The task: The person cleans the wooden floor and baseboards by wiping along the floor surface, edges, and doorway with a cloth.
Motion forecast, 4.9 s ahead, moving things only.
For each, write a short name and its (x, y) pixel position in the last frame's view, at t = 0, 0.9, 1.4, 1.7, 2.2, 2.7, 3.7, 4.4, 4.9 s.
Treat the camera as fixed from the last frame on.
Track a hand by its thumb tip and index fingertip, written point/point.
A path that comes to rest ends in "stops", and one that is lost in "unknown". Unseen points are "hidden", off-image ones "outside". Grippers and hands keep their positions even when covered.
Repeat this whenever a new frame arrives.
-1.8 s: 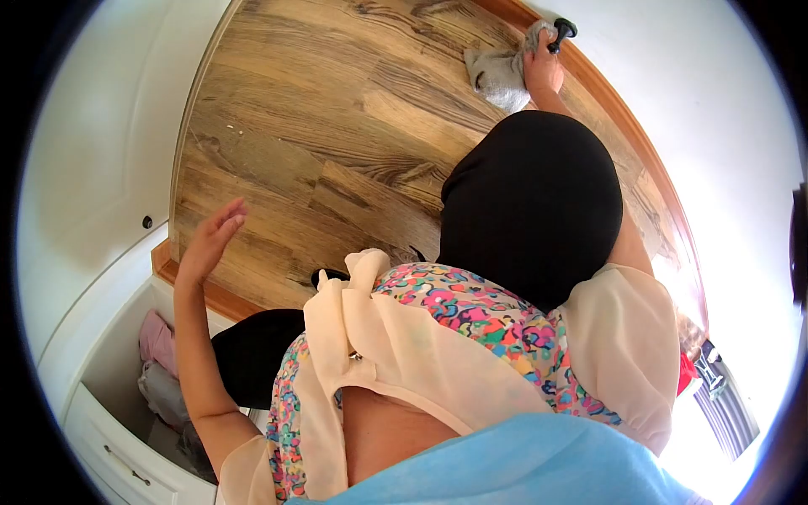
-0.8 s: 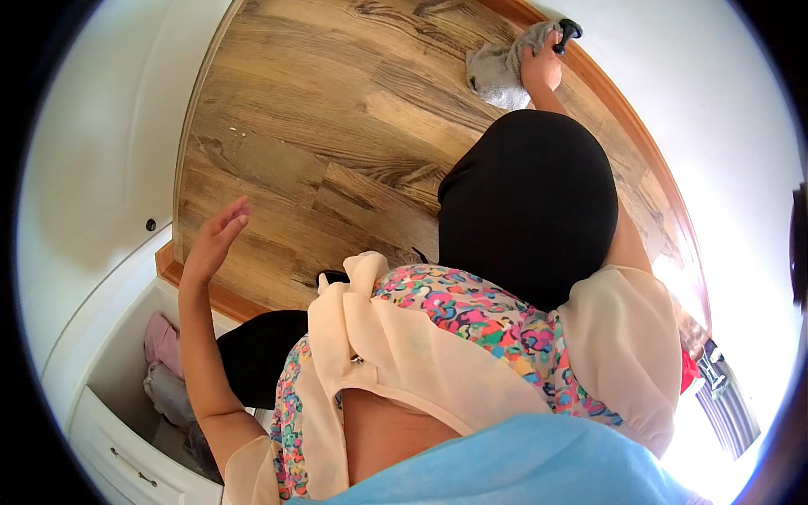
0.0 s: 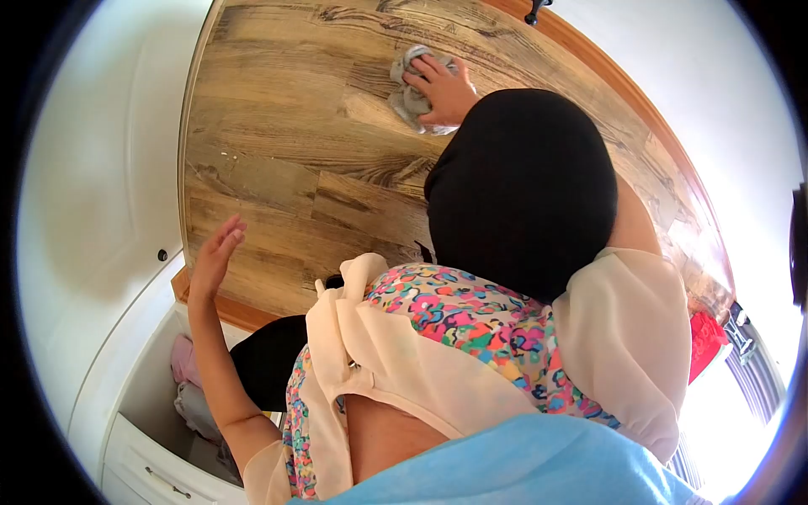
grey cleaning cloth: (417, 88) (582, 74) (421, 39) (551, 58) (425, 12) (536, 34) outside (186, 142) outside
left hand: (236, 234)/(237, 218) (226, 233)/(228, 225) (222, 239)/(223, 230) (195, 239)/(198, 226) (226, 217)/(208, 197) (242, 224)/(204, 215) (241, 223)/(204, 212) stops
right hand: (416, 105)/(416, 63) (546, 76)/(572, 67) (444, 63)/(441, 29) (542, 73)/(566, 53) (445, 47)/(438, 12) (533, 37)/(545, 35) outside (185, 129)/(178, 124) outside

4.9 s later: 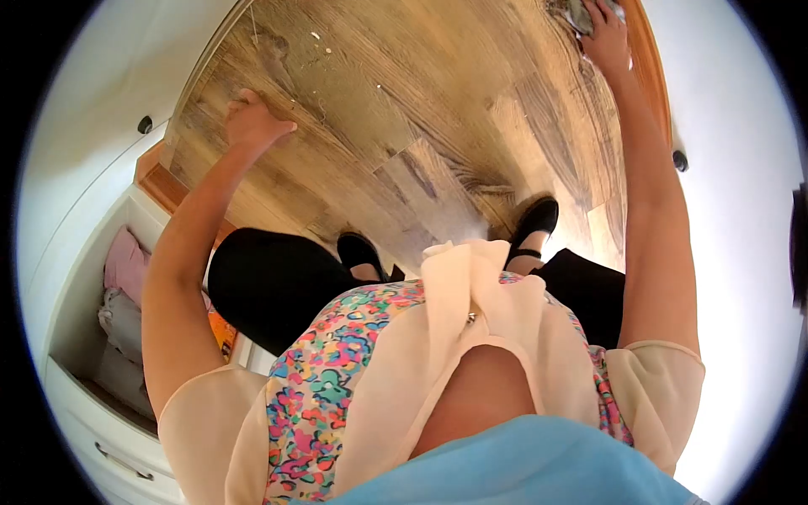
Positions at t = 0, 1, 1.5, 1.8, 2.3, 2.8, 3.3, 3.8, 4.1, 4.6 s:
grey cleaning cloth: (586, 15) (615, 156) (319, 80) (324, 108) (332, 141) (560, 210) (366, 181) (482, 162) (522, 138) (570, 281)
left hand: (289, 129)/(245, 90) (287, 126)/(241, 93) (286, 127)/(245, 95) (288, 126)/(252, 100) (285, 121)/(252, 95) (281, 119)/(244, 96) (280, 120)/(252, 103) (277, 119)/(253, 105) (263, 114)/(231, 95) (255, 113)/(229, 96)
right hand: (585, 29)/(586, 2) (602, 158)/(619, 153) (326, 99)/(327, 78) (572, 135)/(579, 117) (349, 169)/(341, 146) (577, 192)/(585, 183) (382, 196)/(376, 181) (470, 186)/(475, 169) (521, 175)/(533, 163) (562, 267)/(566, 274)

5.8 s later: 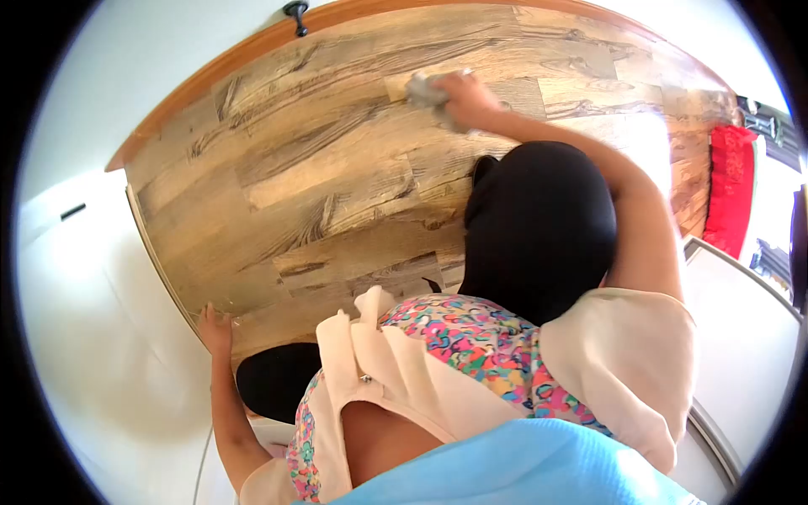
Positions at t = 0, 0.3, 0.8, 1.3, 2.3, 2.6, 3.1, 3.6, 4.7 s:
grey cleaning cloth: (431, 92) (392, 124) (561, 67) (582, 220) (567, 262) (489, 288) (534, 71) (582, 149) hidden
left hand: (225, 316)/(208, 302) (244, 119)/(241, 69) outside outside unknown
right hand: (447, 107)/(431, 89) (420, 143)/(397, 135) (559, 71)/(560, 56) (561, 222)/(575, 216) (554, 256)/(564, 265) (482, 279)/(487, 294) (519, 89)/(528, 74) (581, 156)/(596, 156) (577, 232)/(594, 236)

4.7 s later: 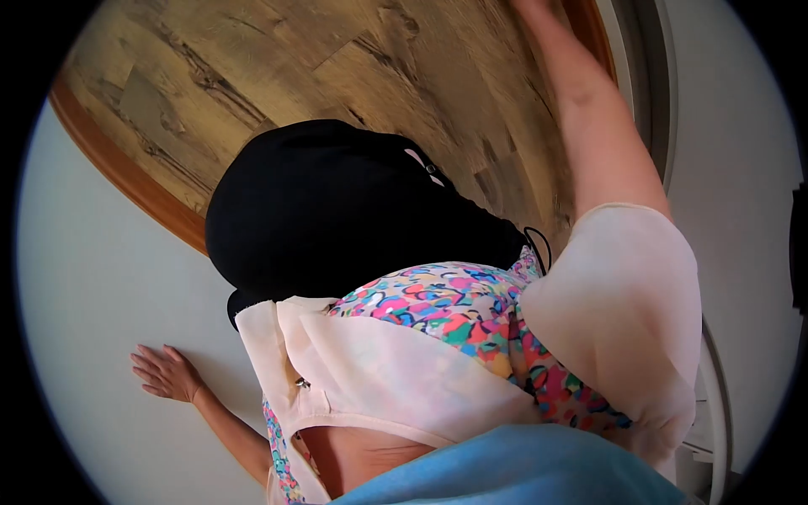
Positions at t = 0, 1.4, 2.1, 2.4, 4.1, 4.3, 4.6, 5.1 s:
grey cleaning cloth: hidden (270, 112) (147, 73) (145, 74) hidden (194, 210) (250, 223) (361, 286)
left hand: (164, 351)/(139, 348) (190, 407)/(172, 419) (194, 403)/(179, 418) (200, 399)/(182, 415) unknown
right hand: outside (297, 100)/(273, 105) (164, 74)/(150, 80) (165, 73)/(153, 78) unknown

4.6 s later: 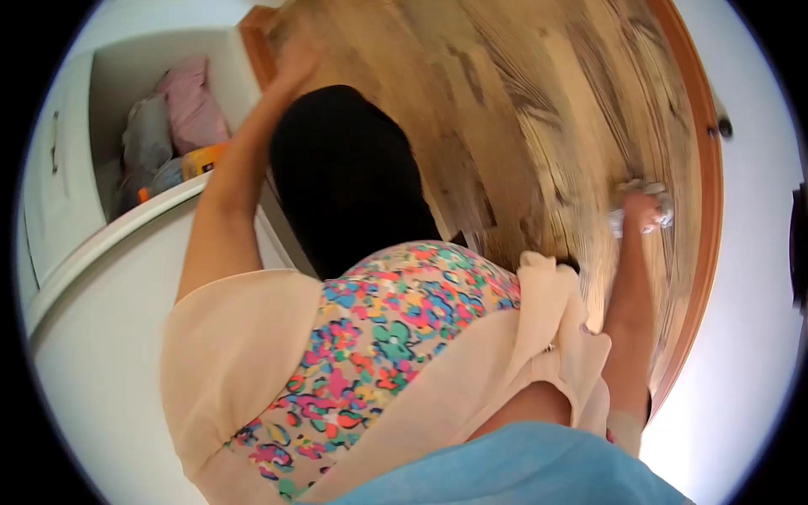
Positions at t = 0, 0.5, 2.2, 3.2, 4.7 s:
grey cleaning cloth: (640, 203) (545, 132) hidden (563, 141) (557, 169)
white panelled door: (766, 140) (766, 140) hidden hidden (499, 24)
left hand: (319, 45)/(308, 28) outside unknown
right hand: (637, 195)/(653, 195) (554, 161)/(554, 132) unknown

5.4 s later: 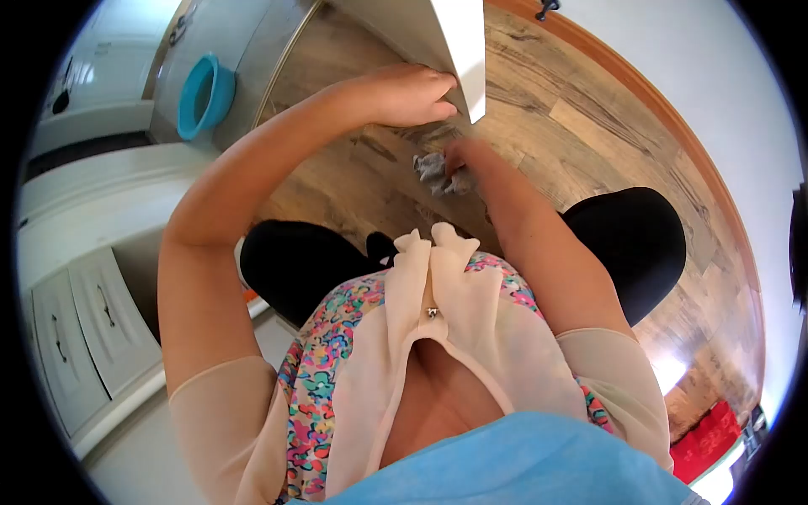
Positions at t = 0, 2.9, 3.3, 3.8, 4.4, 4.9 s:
grey cleaning cloth: (438, 173) (558, 116) (390, 185) (444, 229) (466, 163) (471, 183)
white panelled door: (429, 35) (565, 8) stops
left hand: (450, 109)/(446, 90) (292, 140)/(289, 122) (327, 213)/(310, 204) (327, 232)/(297, 233) (342, 227)/(302, 217) (358, 229)/(320, 221)
right hand: (449, 178)/(454, 166) (556, 120)/(573, 97) (415, 194)/(396, 175) (454, 220)/(433, 230) (461, 194)/(447, 187) (486, 190)/(457, 196)

